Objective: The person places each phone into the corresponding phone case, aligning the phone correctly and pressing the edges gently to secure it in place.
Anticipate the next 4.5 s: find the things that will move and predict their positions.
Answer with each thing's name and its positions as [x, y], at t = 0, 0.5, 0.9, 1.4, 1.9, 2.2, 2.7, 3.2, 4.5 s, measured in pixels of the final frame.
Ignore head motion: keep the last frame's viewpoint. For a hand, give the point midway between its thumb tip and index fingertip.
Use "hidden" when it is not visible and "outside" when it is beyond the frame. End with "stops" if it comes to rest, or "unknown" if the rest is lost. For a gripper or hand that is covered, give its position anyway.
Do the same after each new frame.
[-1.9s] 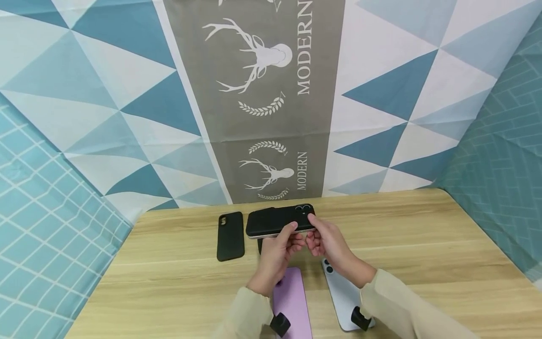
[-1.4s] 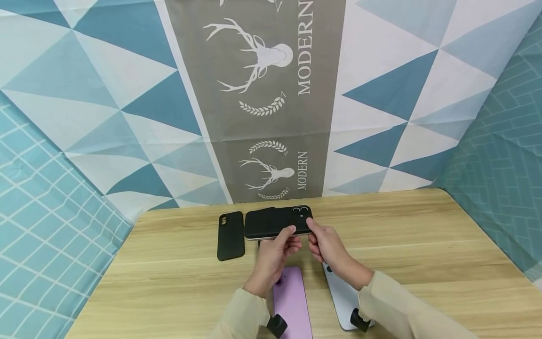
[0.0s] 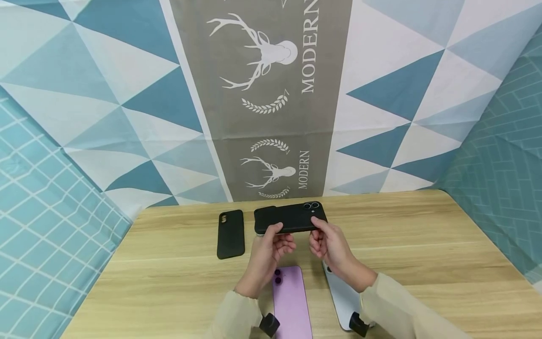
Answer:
phone in black case: [290, 218] [297, 220] [307, 219] [310, 217] [311, 218] [310, 218] [311, 218] [310, 223] [322, 223]
left hand: [280, 229] [288, 232] [279, 230] [284, 236] [289, 239] [290, 242] [294, 245] [300, 249] [288, 241]
right hand: [311, 229] [295, 239] [309, 236] [298, 238] [300, 239] [301, 234] [302, 227] [311, 222] [333, 217]

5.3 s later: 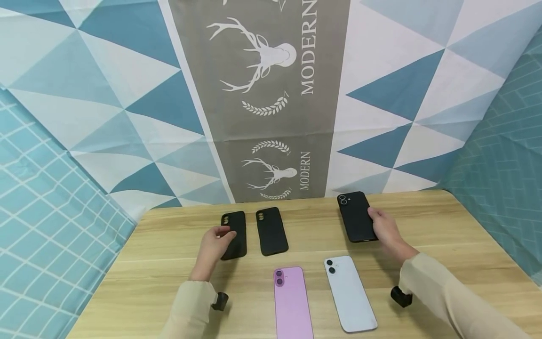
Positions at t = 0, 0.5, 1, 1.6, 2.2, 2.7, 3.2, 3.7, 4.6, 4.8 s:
right hand: [369, 209] [379, 210] [378, 212] [372, 215] [366, 226] [363, 228] [363, 231] [360, 242] [344, 281] [342, 284]

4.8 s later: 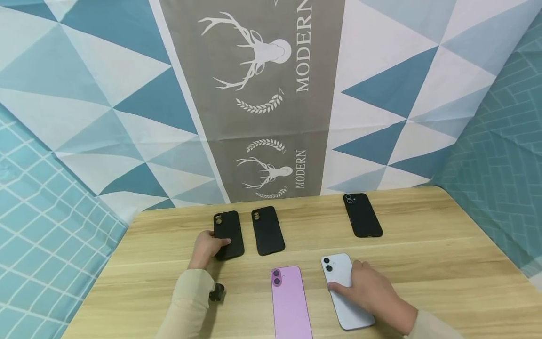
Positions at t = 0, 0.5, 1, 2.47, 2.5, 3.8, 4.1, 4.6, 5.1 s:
black phone case: [229, 235] [229, 235] [229, 235] [231, 234] [232, 234] [247, 236] [248, 236] [254, 236] [260, 236]
white phone: [347, 291] [347, 291] [346, 290] [346, 287] [347, 287] [338, 260] [334, 256] [327, 250] [323, 245]
left hand: [214, 239] [214, 238] [213, 238] [213, 236] [213, 236] [228, 237] [229, 238] [234, 238] [241, 238]
right hand: [340, 282] [340, 289] [339, 290] [349, 280] [348, 280] [342, 252] [338, 248] [332, 243] [328, 239]

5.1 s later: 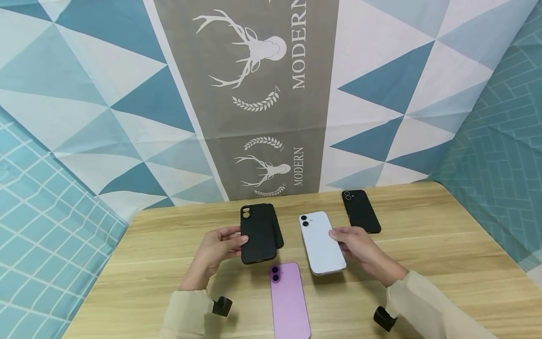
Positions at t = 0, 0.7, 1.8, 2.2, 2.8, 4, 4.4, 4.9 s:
black phone case: [258, 234] [265, 231] [272, 231] [276, 231] [280, 231] [293, 232] [298, 234] [301, 234]
left hand: [239, 235] [246, 234] [254, 234] [257, 232] [262, 233] [274, 234] [279, 235] [283, 236]
right hand: [326, 235] [324, 231] [321, 230] [320, 230] [320, 229] stops

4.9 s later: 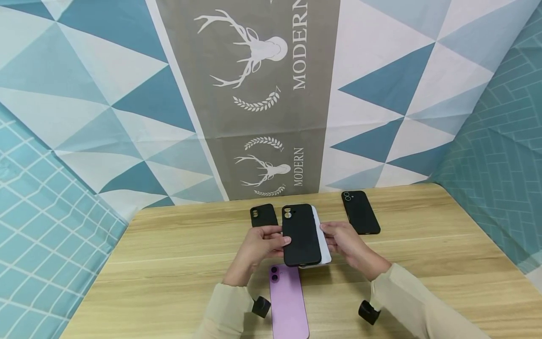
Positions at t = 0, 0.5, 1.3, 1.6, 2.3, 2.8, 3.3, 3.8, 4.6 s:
black phone case: [301, 234] [304, 235] [305, 236] [305, 235] [307, 236] [311, 241] [313, 250] [314, 252] [306, 244]
white phone: [321, 236] [323, 238] [326, 257] [326, 257] hidden hidden hidden hidden hidden
right hand: [315, 228] [315, 228] [314, 230] [314, 227] [309, 231] [310, 230] [307, 237] [306, 238] [311, 233]

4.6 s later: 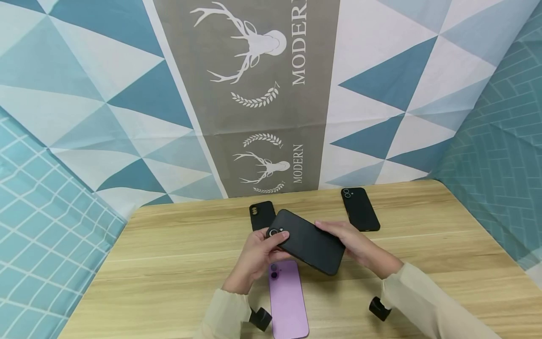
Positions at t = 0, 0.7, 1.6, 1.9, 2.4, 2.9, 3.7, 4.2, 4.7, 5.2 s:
black phone case: [306, 242] [292, 221] [295, 226] [301, 223] [297, 223] [299, 232] [317, 253] [312, 241] [310, 226] [305, 221]
left hand: [284, 237] [271, 224] [273, 225] [280, 226] [291, 231] [284, 237] [302, 253] [295, 243] [304, 257] [293, 247]
right hand: [310, 230] [320, 244] [319, 238] [326, 236] [318, 240] [321, 228] [308, 230] [320, 226] [327, 220] [329, 214]

